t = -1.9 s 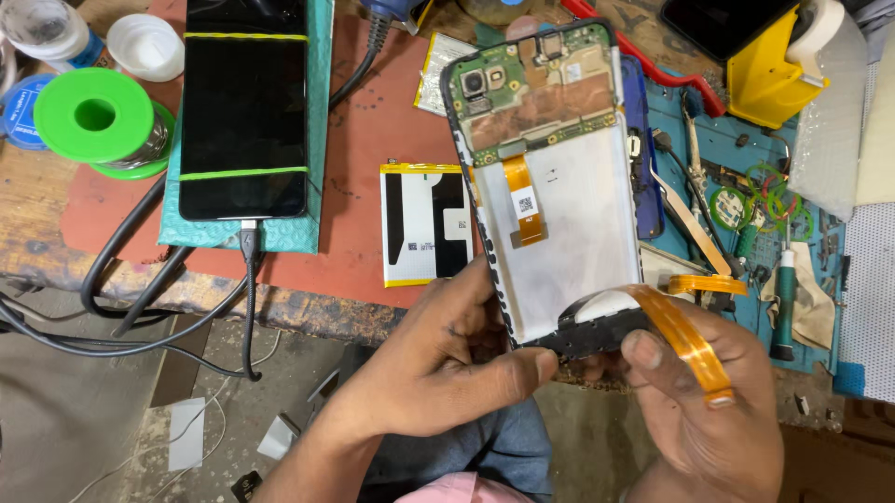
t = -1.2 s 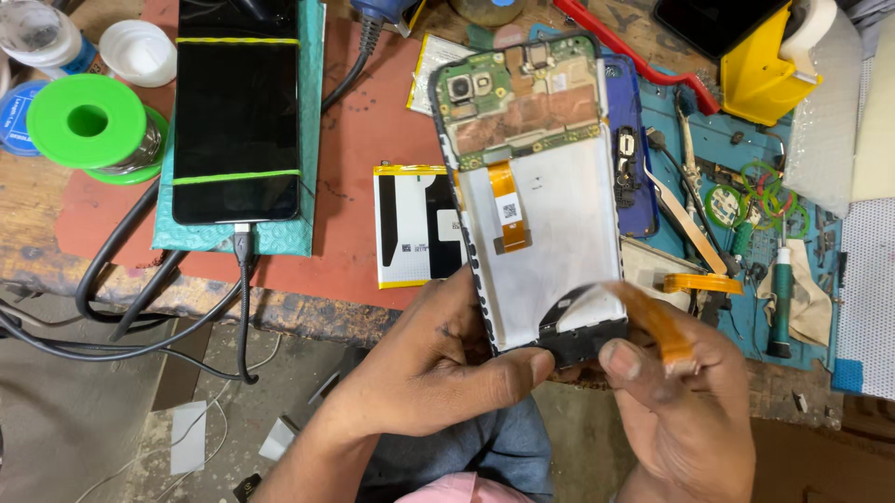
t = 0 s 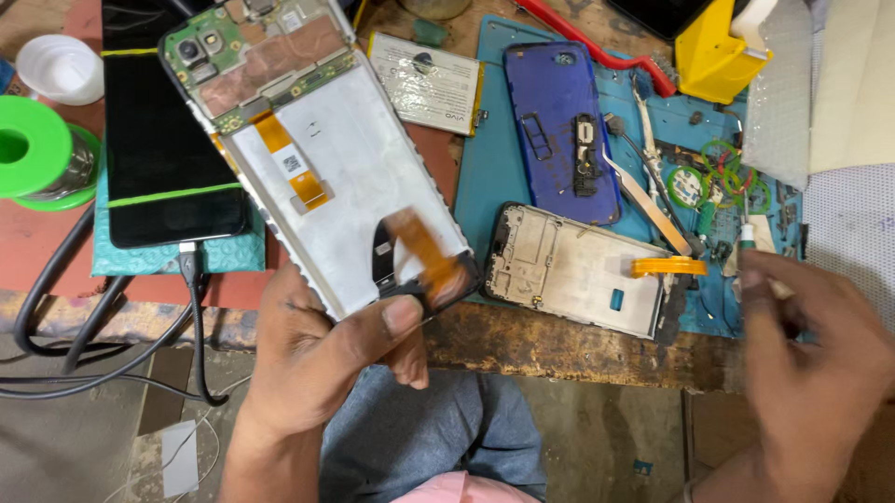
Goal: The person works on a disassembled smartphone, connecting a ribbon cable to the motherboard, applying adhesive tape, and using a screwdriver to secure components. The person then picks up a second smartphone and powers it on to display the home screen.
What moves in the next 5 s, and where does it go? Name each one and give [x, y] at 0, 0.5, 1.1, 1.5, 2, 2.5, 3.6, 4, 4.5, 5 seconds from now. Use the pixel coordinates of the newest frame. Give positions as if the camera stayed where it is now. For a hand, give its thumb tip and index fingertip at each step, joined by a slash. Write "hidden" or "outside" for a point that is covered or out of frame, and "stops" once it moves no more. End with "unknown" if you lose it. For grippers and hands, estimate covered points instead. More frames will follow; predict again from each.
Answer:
opened smartphone with exposed motherboard: [322, 156] [318, 162] [316, 162] [317, 158] [324, 158] [323, 157] [313, 164] stops
green precision screwdriver: [748, 243] [771, 266] outside [862, 306] [864, 302] outside outside outside outside outside
left hand: [397, 307]/[406, 255] [400, 314]/[401, 269] [401, 315]/[400, 274] [401, 310]/[407, 278] [403, 314]/[411, 259] [404, 324]/[412, 279] [401, 327]/[406, 295] [402, 330]/[406, 288] [399, 336]/[397, 293] [403, 329]/[404, 293]
right hand: [752, 286]/[758, 268] [756, 316]/[791, 319] [865, 325]/[864, 316] [780, 322]/outside [765, 318]/outside [832, 301]/outside [646, 44]/[667, 7] [649, 18]/outside [646, 24]/outside [645, 29]/outside

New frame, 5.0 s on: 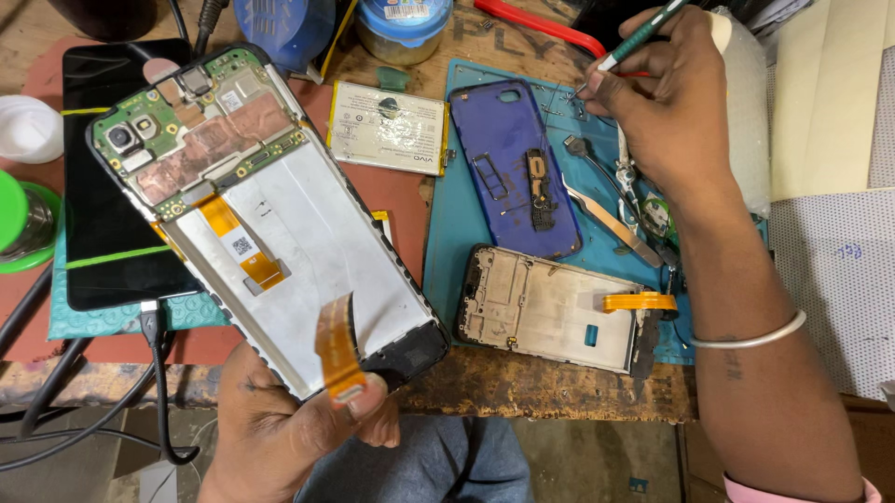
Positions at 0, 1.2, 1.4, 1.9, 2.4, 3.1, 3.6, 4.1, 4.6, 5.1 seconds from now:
opened smartphone with exposed motherboard: [267, 221] [320, 225] [320, 224] [316, 226] [312, 220] [317, 221] [330, 225] [321, 228] stops
green precision screwdriver: [639, 36] [617, 348] [624, 343] [632, 366] [618, 340] [615, 345] [609, 301] [599, 304] [607, 345] [588, 377]
left hand: [368, 385]/[371, 343] [410, 361]/[424, 347] [408, 363]/[419, 346] [408, 361]/[423, 343] [406, 361]/[425, 343] [408, 365]/[427, 340] [412, 367]/[431, 343] [407, 366]/[427, 338] [405, 371]/[424, 336] [404, 368]/[419, 354]
right hand: [600, 75]/[633, 34] [481, 344]/[607, 285] [491, 362]/[557, 311] [493, 369]/[543, 331] [488, 353]/[513, 307] [483, 360]/[534, 306] [485, 338]/[554, 282] [467, 342]/[497, 296] [466, 372]/[482, 339] [493, 364]/[542, 316]

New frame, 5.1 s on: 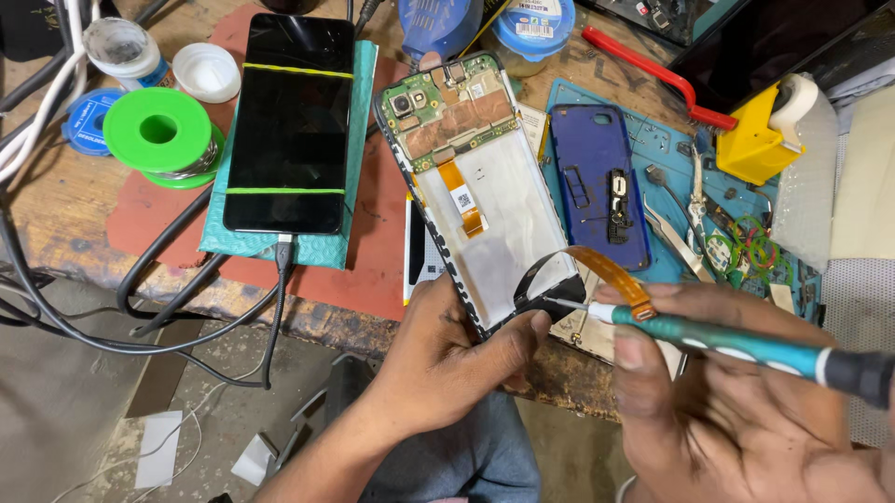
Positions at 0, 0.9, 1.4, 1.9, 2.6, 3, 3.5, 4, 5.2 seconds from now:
opened smartphone with exposed motherboard: [480, 196] [474, 196] [471, 196] [475, 194] [476, 191] [472, 189] [471, 190] [496, 192] [517, 208]
green precision screwdriver: [734, 345] [721, 311] [713, 303] [714, 301] [722, 315] [726, 301] [721, 313] [669, 378] [538, 360]
left hand: [535, 326]/[541, 319] [536, 324]/[538, 313] [538, 320]/[540, 319] [531, 322]/[536, 298] [537, 323]/[541, 306] [540, 318]/[542, 311] [534, 315]/[535, 323] [537, 332]/[553, 303] [432, 347]/[543, 257]
right hand: [641, 326]/[687, 293] [632, 346]/[676, 300] [606, 300]/[641, 267] [560, 392]/[553, 346] [643, 359]/[702, 309] [645, 308]/outside [638, 329]/[885, 305] [605, 352]/[829, 257] [494, 390]/[596, 249]

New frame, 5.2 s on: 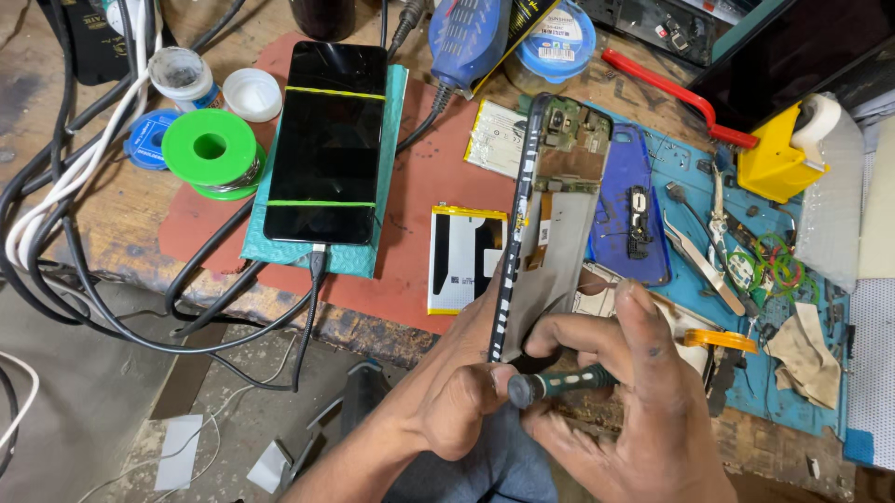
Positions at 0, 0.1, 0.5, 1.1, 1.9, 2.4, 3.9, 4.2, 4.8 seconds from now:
opened smartphone with exposed motherboard: [548, 238] [557, 239] [588, 248] [570, 253] [565, 261] [585, 265] [593, 268] stops
green precision screwdriver: [566, 381] [568, 379] [587, 391] [584, 404] [720, 407] [728, 241] [723, 255] [718, 254] [723, 245]
left hand: [475, 365]/[572, 283] [468, 377]/[564, 277] [544, 352]/[562, 263] [565, 310]/[555, 251] [557, 313]/[539, 254] [565, 330]/[547, 256] [571, 344]/[554, 259] stops
right hand: [520, 410]/[625, 278] [524, 412]/[626, 278] [544, 415]/[645, 312] [536, 413]/[637, 320] [613, 352]/[724, 296] [628, 240]/[633, 197] [630, 242]/[632, 199] [628, 240]/[632, 192] [638, 255]/[636, 219]

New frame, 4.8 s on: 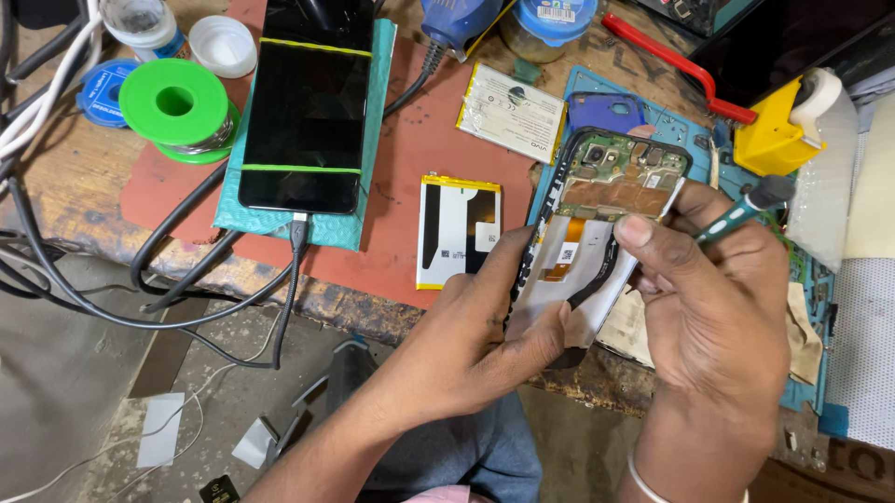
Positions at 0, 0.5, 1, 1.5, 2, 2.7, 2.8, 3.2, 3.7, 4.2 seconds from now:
opened smartphone with exposed motherboard: [594, 245] [591, 245] [592, 246] [595, 254] [574, 290] [491, 279] [489, 280] [487, 285] [493, 281] [498, 281]
green precision screwdriver: [727, 221] [680, 245] [686, 242] [700, 276] [665, 294] [777, 301] stops
beige phone frame with orange ribbon: [625, 324] [625, 324] [625, 324] [625, 324] [625, 324] [625, 324] [644, 321] [641, 253] [638, 164] [638, 164]
left hand: [560, 323]/[547, 234] [558, 329]/[546, 238] [562, 321]/[548, 243] [564, 319]/[548, 258] [576, 320]/[565, 240] [513, 310]/[482, 216] [513, 313]/[483, 219] [509, 317]/[479, 220] [518, 311]/[491, 222] [520, 312]/[493, 227]
right hand: [637, 231]/[636, 193] [596, 273]/[620, 198] [603, 255]/[617, 200] [600, 273]/[633, 229] [604, 297]/[624, 260] [644, 389]/[726, 302] [625, 378]/[707, 286] [625, 312]/[754, 214] [804, 128]/outside [766, 142]/[874, 106]

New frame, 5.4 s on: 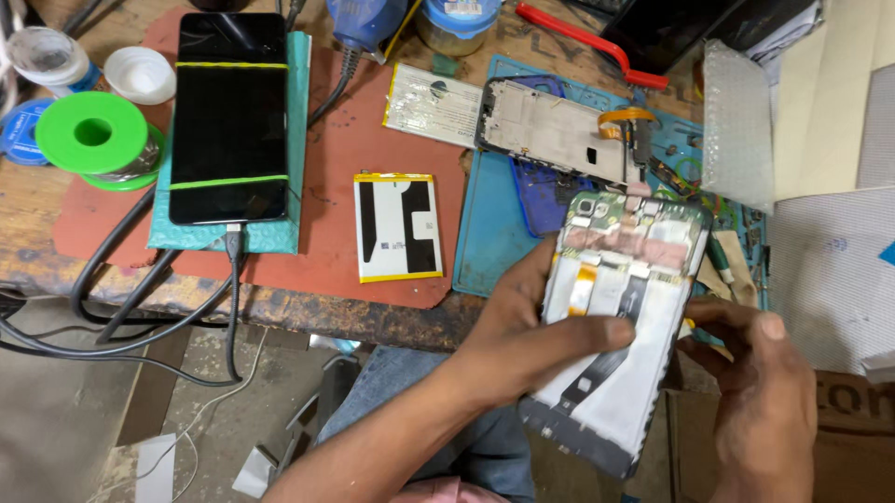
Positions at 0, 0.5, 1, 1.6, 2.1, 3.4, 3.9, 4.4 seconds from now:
opened smartphone with exposed motherboard: [615, 324] [672, 315] [653, 282] [650, 278] [643, 282] [597, 358] [540, 315] [549, 287]
yellow tape dispenser: [687, 327] hidden hidden hidden hidden [670, 293] stops
strip of translucent tape: hidden hidden hidden hidden [755, 397] [667, 390] [638, 377] [805, 374]
left hand: [619, 331]/[622, 249] [683, 309]/[680, 243] [660, 280]/[653, 224] [657, 276]/[647, 219] [657, 283]/[645, 221] [588, 379]/[608, 269] [537, 310]/[563, 232] [574, 321]/[529, 248]
right hand: [762, 315]/[705, 305] [723, 303]/[696, 303] [753, 338]/[731, 336] [659, 361]/[669, 359] [747, 418]/[738, 402] [670, 428]/[682, 361] [641, 400]/[661, 383] [686, 423]/[780, 395]

